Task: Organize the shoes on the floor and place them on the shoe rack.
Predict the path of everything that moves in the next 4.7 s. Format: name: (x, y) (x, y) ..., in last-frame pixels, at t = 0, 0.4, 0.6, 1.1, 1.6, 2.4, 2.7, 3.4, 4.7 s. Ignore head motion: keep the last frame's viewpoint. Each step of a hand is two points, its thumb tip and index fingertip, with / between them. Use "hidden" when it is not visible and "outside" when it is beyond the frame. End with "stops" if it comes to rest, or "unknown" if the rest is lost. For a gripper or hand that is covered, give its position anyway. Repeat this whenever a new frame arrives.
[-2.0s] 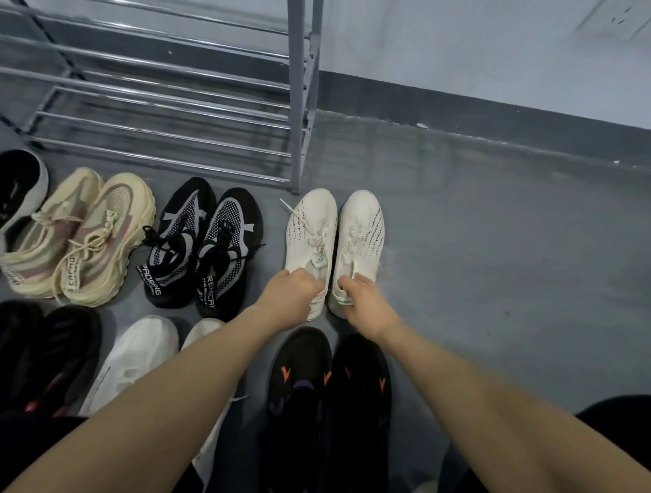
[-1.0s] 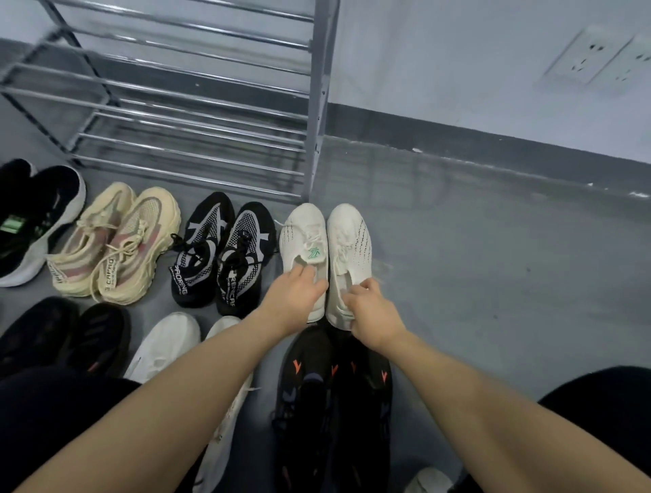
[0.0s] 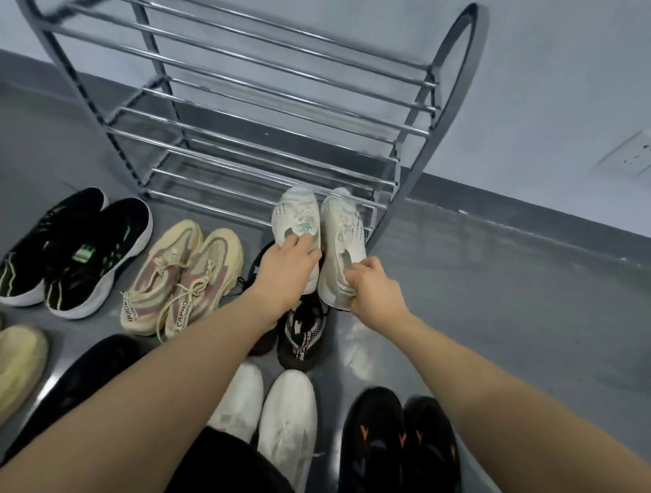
white knit sneaker with green accents: (297, 232) (307, 208) (313, 203) (327, 197) (330, 200) stops
white knit sneaker with green accents: (341, 244) (346, 222) (349, 214) (359, 207) (363, 208) (362, 215) stops
black and grey patterned sneaker: (261, 280) (261, 280) (261, 280) (261, 280) (261, 280) (266, 285) (265, 284) (263, 286) (231, 188)
black and grey patterned sneaker: (302, 325) (302, 325) (302, 325) (302, 325) (302, 325) (308, 300) (309, 300) (307, 298) (282, 208)
left hand: (294, 273)/(313, 249) (293, 244)/(312, 232) (296, 242)/(315, 230) (316, 228)/(325, 223) (318, 234)/(337, 222) (268, 313)/(269, 294) (254, 327)/(261, 323) (263, 322)/(269, 300) (229, 229)/(235, 226)
right hand: (353, 294)/(355, 295) (346, 265)/(345, 262) (345, 254)/(343, 248) (355, 247)/(350, 240) (360, 248)/(350, 240) (283, 329)/(301, 319) (292, 345)/(297, 337) (294, 348)/(301, 317) (278, 254)/(277, 236)

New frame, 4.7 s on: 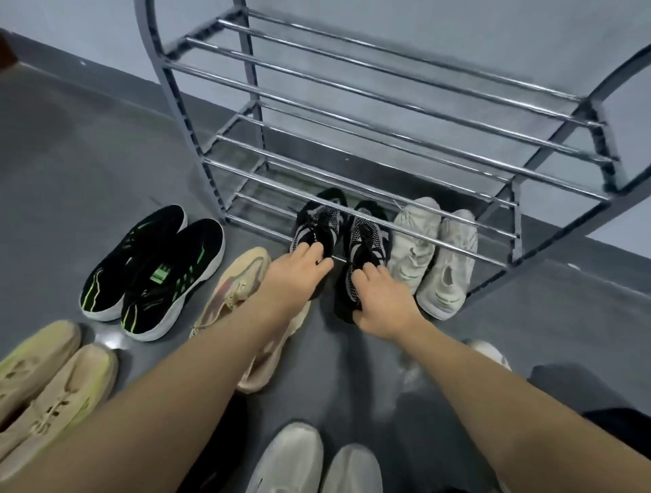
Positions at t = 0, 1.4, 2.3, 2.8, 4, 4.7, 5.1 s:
black and grey patterned sneaker: (316, 232) (330, 215) (339, 210) stops
black and grey patterned sneaker: (364, 252) (371, 227) stops
beige sneaker with pink stripes: (232, 290) (232, 290) (232, 290) (233, 293) (228, 288) (215, 238) (227, 237)
beige sneaker with pink stripes: (273, 346) (273, 346) (273, 346) (267, 321) (277, 299) (258, 248) (268, 246)
left hand: (311, 280)/(316, 275) (326, 251)/(333, 227) (279, 292)/(284, 271) (227, 338)/(221, 321) (241, 333)/(251, 317) (193, 300)/(218, 269) (188, 296)/(215, 286)
right hand: (358, 309)/(359, 288) (355, 268)/(357, 242) (305, 302)/(304, 276) (234, 368)/(249, 343) (294, 357)/(281, 335) (261, 307)/(260, 275) (273, 296)/(272, 274)

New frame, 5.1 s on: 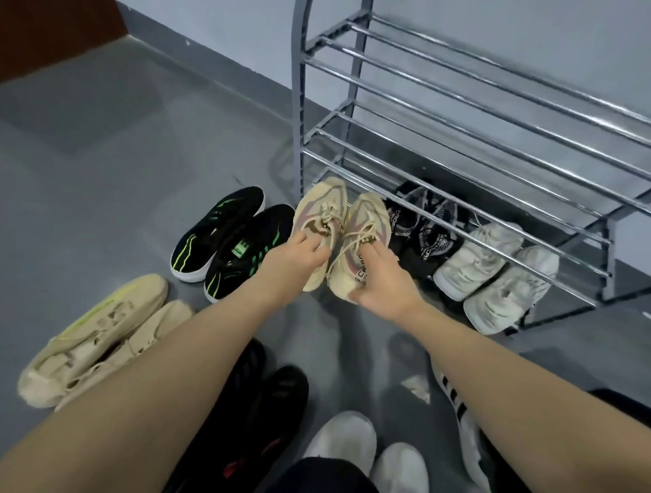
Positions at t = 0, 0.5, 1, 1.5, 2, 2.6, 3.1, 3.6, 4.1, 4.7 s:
beige sneaker with pink stripes: (318, 226) (332, 183) (337, 179) (336, 180) (342, 183) (340, 185) (340, 185) (341, 182) (336, 180) (335, 183)
beige sneaker with pink stripes: (359, 242) (365, 197) (369, 192) (372, 191) (377, 192) (373, 189) (372, 200) stops
left hand: (281, 274)/(306, 270) (314, 222)/(329, 214) (331, 212)/(341, 189) (357, 239)/(364, 204) (343, 233)/(353, 225) (361, 229)/(362, 232) (363, 236)/(371, 219) (332, 231)/(337, 203) (317, 215)/(332, 201) (320, 232)/(327, 212)
right hand: (358, 289)/(361, 269) (347, 231)/(359, 208) (348, 229)/(360, 201) (366, 245)/(380, 208) (379, 255)/(387, 228) (370, 246)/(386, 218) (371, 244)/(390, 214) (351, 242)/(359, 207) (348, 231)/(347, 214) (343, 241)/(352, 216)

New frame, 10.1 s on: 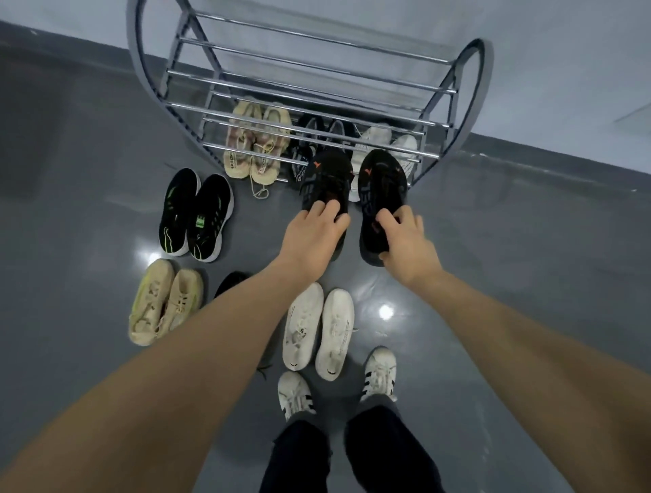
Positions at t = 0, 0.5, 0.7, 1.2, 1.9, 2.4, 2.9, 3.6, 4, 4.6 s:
black sneaker with orange marks: (327, 198) (337, 163) (350, 150) (368, 126) (369, 120) (367, 121) (369, 131) stops
black sneaker with orange marks: (381, 203) (378, 169) (389, 153) (406, 134) (407, 127) (407, 127) (407, 136) stops
left hand: (319, 235)/(339, 213) (326, 212)/(340, 203) (338, 196)/(351, 191) (360, 180)/(369, 175) (360, 175)/(375, 172) (366, 174)/(379, 161) (352, 200)/(355, 172) (309, 302)/(312, 287) (304, 354)/(304, 336) (302, 372)/(304, 348)
right hand: (393, 250)/(381, 223) (387, 219)/(379, 204) (391, 203)/(386, 189) (405, 196)/(397, 183) (404, 181)/(397, 168) (402, 187)/(394, 168) (394, 209)/(391, 188) (367, 312)/(361, 296) (350, 361)/(345, 346) (330, 368)/(336, 358)

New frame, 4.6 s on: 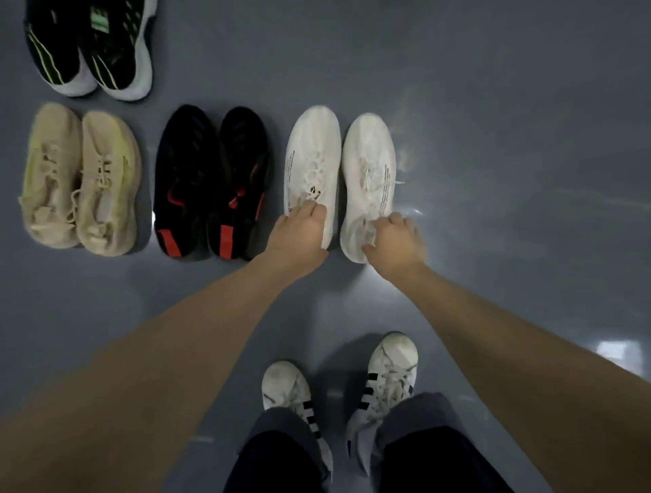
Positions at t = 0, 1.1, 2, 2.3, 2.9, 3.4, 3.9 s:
white sneaker with black lettering: (311, 175) (313, 180) outside outside outside outside outside
white sneaker with black lettering: (367, 185) (369, 186) outside outside outside outside outside
left hand: (325, 246)/(321, 210) (310, 249)/(326, 230) (161, 215)/(228, 60) unknown
right hand: (371, 238)/(376, 225) (385, 259)/(372, 237) (539, 93)/outside unknown

